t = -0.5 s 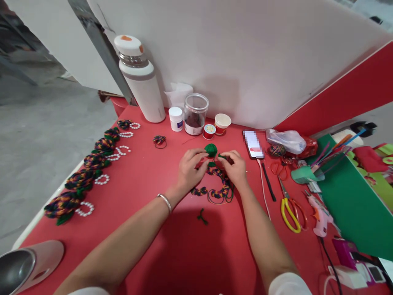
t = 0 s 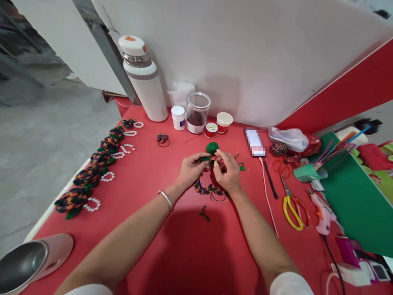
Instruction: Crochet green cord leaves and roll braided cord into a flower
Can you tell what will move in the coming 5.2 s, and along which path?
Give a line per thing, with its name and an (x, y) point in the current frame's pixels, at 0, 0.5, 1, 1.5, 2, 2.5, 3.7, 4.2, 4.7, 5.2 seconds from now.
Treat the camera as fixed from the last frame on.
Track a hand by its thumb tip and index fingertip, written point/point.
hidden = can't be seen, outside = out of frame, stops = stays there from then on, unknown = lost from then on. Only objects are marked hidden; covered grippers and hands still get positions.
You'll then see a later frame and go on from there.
left hand: (210, 161)/(211, 156) (209, 161)/(210, 156) (210, 158)/(208, 157) (210, 159)/(208, 157) (209, 159)/(209, 157) (208, 157)/(209, 156) (200, 159)/(203, 159) (206, 164)/(207, 159) (192, 160)/(199, 156) (196, 158)/(199, 159)
right hand: (215, 162)/(213, 152) (215, 161)/(211, 160) (214, 161)/(213, 153) (215, 161)/(212, 154) (215, 162)/(213, 153) (215, 162)/(211, 160) (222, 157)/(220, 156) (213, 164)/(212, 159) (216, 161)/(212, 157) (205, 167)/(205, 168)

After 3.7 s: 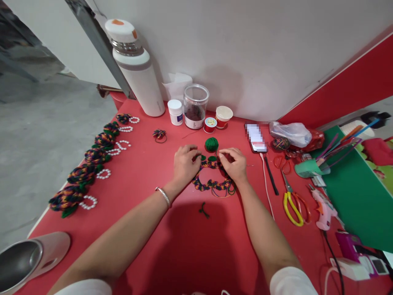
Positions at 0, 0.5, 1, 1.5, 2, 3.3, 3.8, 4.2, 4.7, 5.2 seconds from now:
green crocheted leaf: (203, 157) (201, 157) (200, 157) (201, 157) (200, 157) (200, 151) (194, 151) stops
green crocheted leaf: (212, 159) (213, 159) (211, 159) (209, 159) (205, 159) (204, 155) stops
left hand: (199, 155)/(202, 155) (205, 160)/(206, 155) (191, 156)/(198, 152) (195, 154)/(197, 156) (199, 156)/(201, 155) (199, 157)/(205, 154) (199, 158)/(204, 151) (198, 158)/(203, 155) (198, 158)/(203, 155) (189, 151)/(193, 150)
right hand: (221, 153)/(219, 153) (212, 160)/(211, 155) (215, 157)/(211, 153) (204, 164)/(204, 164) (204, 166)/(200, 162) (208, 164)/(200, 158) (207, 163)/(203, 162) (206, 164)/(202, 162) (205, 163)/(203, 162) (213, 161)/(208, 160)

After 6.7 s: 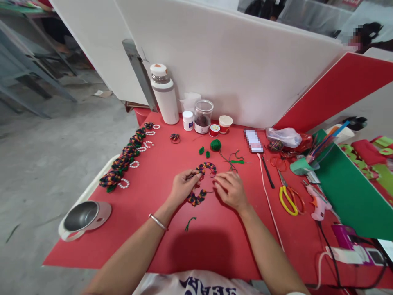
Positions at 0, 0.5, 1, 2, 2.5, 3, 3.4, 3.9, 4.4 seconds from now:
multicolored braided cord: (201, 180) (198, 174) (198, 175) (201, 162) (209, 173) (202, 173) (217, 169) (194, 196) (203, 182)
dark green cord scrap: (190, 223) (190, 223) (245, 201) hidden hidden (254, 204) stops
left hand: (201, 173)/(199, 174) (192, 168)/(192, 166) (193, 170)/(193, 168) (185, 168)/(186, 165) unknown
right hand: (218, 184)/(214, 178) (210, 193)/(208, 191) (246, 199)/(245, 202) (230, 154)/(231, 157) (234, 160)/(233, 156) (204, 170)/(202, 170) (235, 162)/(231, 159) (213, 186)/(201, 181) (210, 180)/(202, 180)

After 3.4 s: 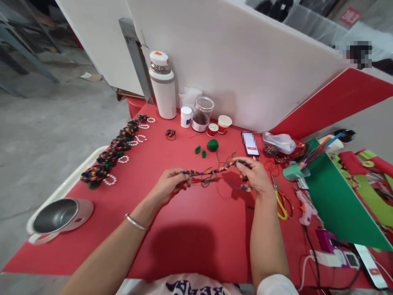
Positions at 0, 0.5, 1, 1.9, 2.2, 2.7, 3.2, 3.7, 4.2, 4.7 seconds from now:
multicolored braided cord: (215, 171) (189, 198) (200, 184) (189, 190) (190, 184) (189, 184) (190, 185) (192, 186) (191, 187) (188, 187)
left hand: (191, 174)/(189, 179) (203, 182)/(201, 191) (207, 189)/(204, 176) (198, 176)/(196, 178) (196, 173)/(192, 175) (194, 171)/(191, 174) (196, 174)/(195, 177) (200, 178)/(199, 180) (196, 173)/(198, 178) (194, 175)/(197, 171)
right hand: (233, 165)/(230, 161) (209, 188)/(197, 182) (206, 182)/(199, 182) (203, 172)/(201, 170) (205, 169)/(199, 169) (203, 172)/(201, 176) (196, 178)/(197, 173) (197, 177)/(198, 174) (199, 173)/(198, 174) (199, 176)/(192, 174)

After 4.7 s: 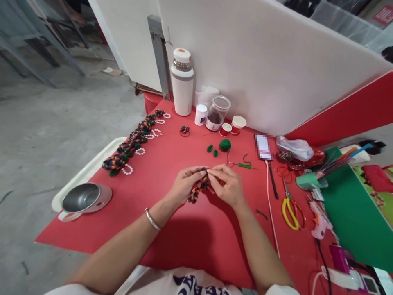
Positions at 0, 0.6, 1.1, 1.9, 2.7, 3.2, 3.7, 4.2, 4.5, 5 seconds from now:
multicolored braided cord: (200, 185) (204, 185) (202, 187) (203, 188) (201, 193) (202, 195) (203, 194) (204, 185) (218, 190) (232, 199)
left hand: (208, 174)/(210, 170) (211, 176)/(210, 170) (207, 171)/(208, 176) (211, 175)/(214, 173) (205, 175)/(205, 175) (207, 179)/(209, 170) (209, 178)/(208, 178) (207, 176)/(205, 172) (215, 182)/(214, 175) (226, 190)/(228, 183)
right hand: (212, 175)/(206, 172) (212, 173)/(212, 176) (211, 177)/(207, 175) (210, 176)/(210, 179) (211, 178)/(208, 175) (210, 178)/(208, 174) (210, 177)/(211, 179) (205, 184)/(205, 176) (220, 189)/(217, 195) (232, 196)/(225, 196)

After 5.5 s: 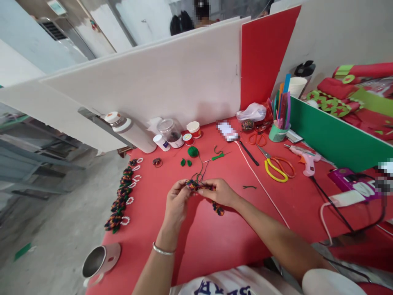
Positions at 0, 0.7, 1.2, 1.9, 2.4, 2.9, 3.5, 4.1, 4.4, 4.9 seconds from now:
left hand: (192, 185)/(189, 183) (188, 185)/(185, 181) (192, 186)/(189, 182) (196, 190)/(195, 188) (201, 193)/(201, 190) (200, 192)/(201, 187) (198, 190)/(198, 186) stops

